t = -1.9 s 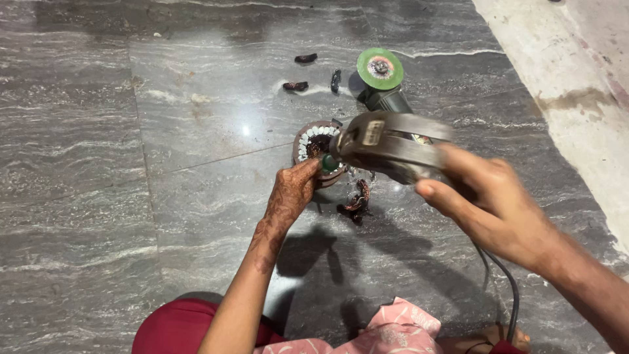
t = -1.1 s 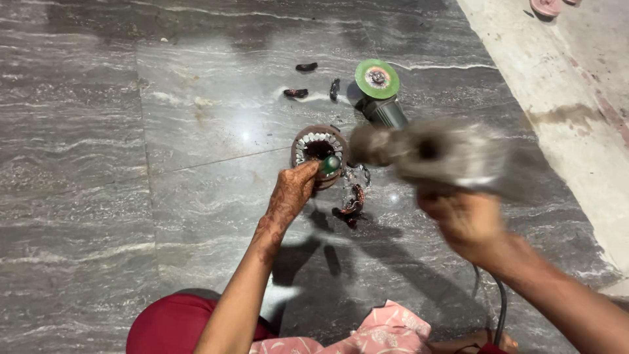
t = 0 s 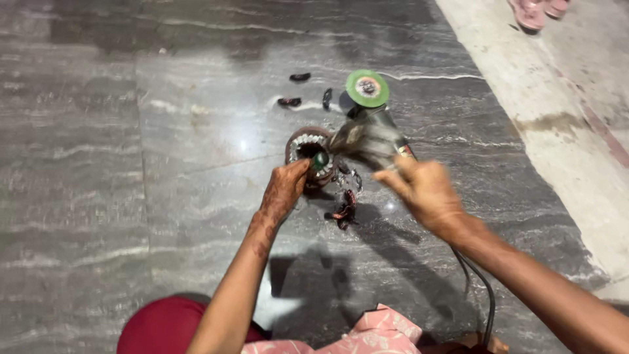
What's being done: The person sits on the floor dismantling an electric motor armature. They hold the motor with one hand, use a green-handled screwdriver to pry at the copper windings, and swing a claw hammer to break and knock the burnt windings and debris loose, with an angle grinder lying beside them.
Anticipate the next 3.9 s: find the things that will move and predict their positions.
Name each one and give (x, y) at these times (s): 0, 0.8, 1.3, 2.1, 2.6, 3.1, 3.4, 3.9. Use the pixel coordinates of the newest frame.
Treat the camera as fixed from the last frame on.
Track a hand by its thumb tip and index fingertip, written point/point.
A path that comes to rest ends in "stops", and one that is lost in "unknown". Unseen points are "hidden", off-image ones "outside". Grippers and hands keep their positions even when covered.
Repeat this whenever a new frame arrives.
steel claw hammer: (388, 155) (393, 207) (384, 202) (379, 193) stops
green-handled screwdriver: (317, 162) (244, 132) (266, 148) (259, 144) (272, 147) (275, 150) (279, 151) (267, 154)
stator ring with white slot insulation: (310, 150) (310, 150) (310, 150) (322, 160) (311, 162) (306, 169) (303, 175) (307, 165)
left hand: (309, 170)/(317, 157) (270, 138)/(271, 132) (281, 152)/(284, 146) (281, 150)/(282, 141) (292, 156)/(293, 147) (295, 158)/(296, 149) (297, 162)/(299, 153) (292, 162)/(294, 156)
right hand: (385, 175)/(398, 186) (384, 180)/(386, 200) (369, 176)/(381, 161) (316, 155)/(317, 139) (293, 154)/(276, 151) (276, 158)/(274, 157) (272, 158)/(279, 158) (288, 164)/(276, 157)

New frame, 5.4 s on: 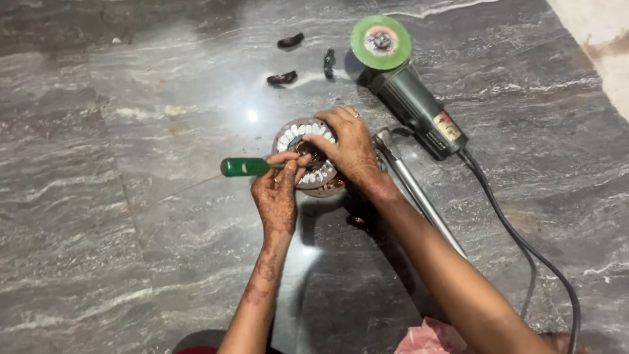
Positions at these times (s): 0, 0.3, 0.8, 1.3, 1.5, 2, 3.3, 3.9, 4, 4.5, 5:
steel claw hammer: (411, 185) (411, 185) (411, 185) (404, 174) (407, 176) (408, 172) (403, 199) (357, 184) (365, 183) (382, 210) (376, 225)
green-handled screwdriver: (265, 166) (270, 168) (292, 162) (366, 189) (377, 203) (347, 174) (290, 127) (225, 186) (240, 181) (283, 149) (287, 138)
stator ring with white slot insulation: (307, 153) (309, 153) (309, 152) (315, 153) (315, 153) (315, 153) hidden (283, 197) stops
stator ring with copper windings: (326, 187) (326, 187) (326, 187) (326, 187) (326, 187) (326, 187) (326, 187) (329, 134) (331, 133) (330, 127) (330, 127)
left hand: (293, 163)/(294, 156) (296, 162)/(297, 154) (315, 160)/(323, 152) (354, 182)/(369, 172) (358, 202)/(371, 189) (343, 175)/(358, 161) (294, 145)/(273, 136) (263, 175)/(279, 172) (276, 167)/(288, 168) (298, 161)/(294, 146) (297, 145)/(297, 131)
right hand: (303, 139)/(316, 118) (307, 146)/(323, 122) (308, 139)/(324, 120) (388, 160)/(404, 144) (396, 178)/(409, 168) (400, 174)/(399, 168) (397, 211)/(401, 183) (350, 177)/(351, 155) (358, 177)/(357, 155) (376, 214)/(377, 186) (374, 233)/(370, 205)

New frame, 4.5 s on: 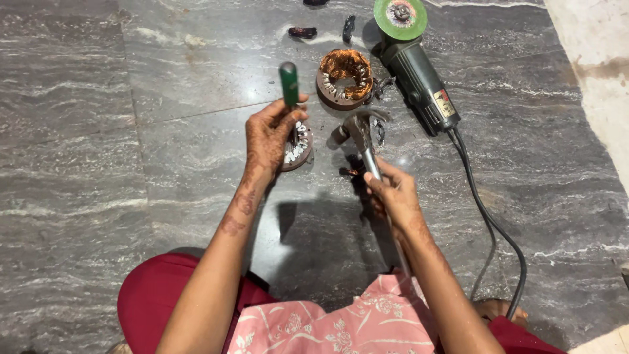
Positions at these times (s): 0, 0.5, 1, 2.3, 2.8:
steel claw hammer: (374, 169) (366, 183) (371, 182) (382, 149) (373, 83)
green-handled screwdriver: (291, 100) (298, 89) (290, 88) (313, 103) (316, 111)
left hand: (303, 114)/(302, 99) (305, 97)/(307, 84) (302, 100)/(304, 87) (314, 109)/(321, 102) (308, 122)/(320, 112)
right hand: (365, 180)/(370, 157) (360, 195)/(361, 172) (365, 193)/(367, 168) (380, 164)/(383, 139) (391, 115)/(388, 73)

